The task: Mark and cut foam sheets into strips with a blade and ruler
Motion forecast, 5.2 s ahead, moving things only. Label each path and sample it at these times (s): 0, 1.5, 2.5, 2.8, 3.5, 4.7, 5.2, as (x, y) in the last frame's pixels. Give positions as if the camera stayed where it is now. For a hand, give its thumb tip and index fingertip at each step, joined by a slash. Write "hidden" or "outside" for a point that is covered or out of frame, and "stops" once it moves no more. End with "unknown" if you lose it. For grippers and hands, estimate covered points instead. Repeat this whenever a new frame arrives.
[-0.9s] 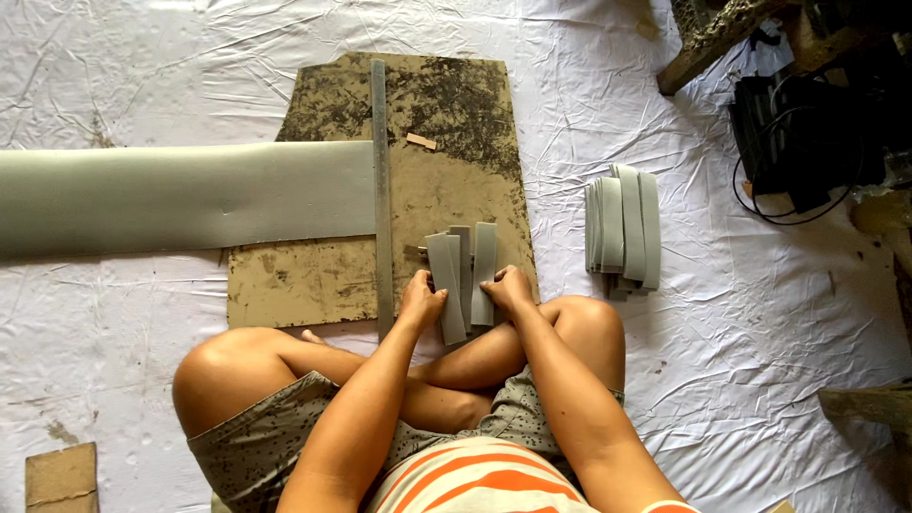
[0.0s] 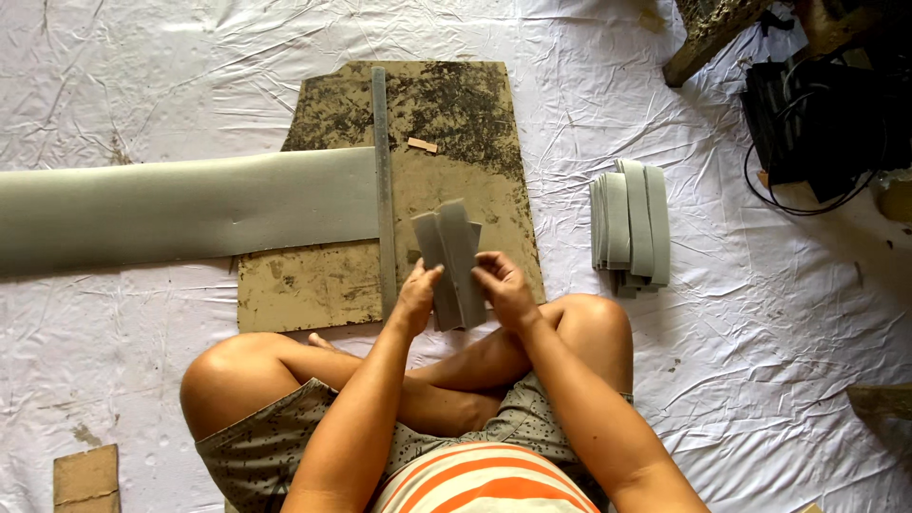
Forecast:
bundle of grey foam strips: (452, 265) (448, 270) (447, 262) (441, 271) (575, 177) (584, 222) (584, 222)
long metal ruler: (383, 197) (383, 197) (383, 197) (383, 197) (383, 197) (385, 199) (447, 216)
utility knife: (447, 257) (447, 257) (447, 257) (447, 257) (447, 257) (433, 263) (499, 248)
left hand: (438, 263)/(443, 256) (432, 262)/(443, 264) (444, 255)/(430, 245) (444, 257)/(438, 257) (441, 246)/(421, 238) (384, 301)/(376, 288) (470, 286)/(460, 280)
right hand: (475, 272)/(475, 258) (460, 275)/(453, 261) (450, 278)/(460, 251) (445, 287)/(451, 253) (571, 211)/(576, 209) (449, 273)/(458, 261) (489, 254)/(493, 261)

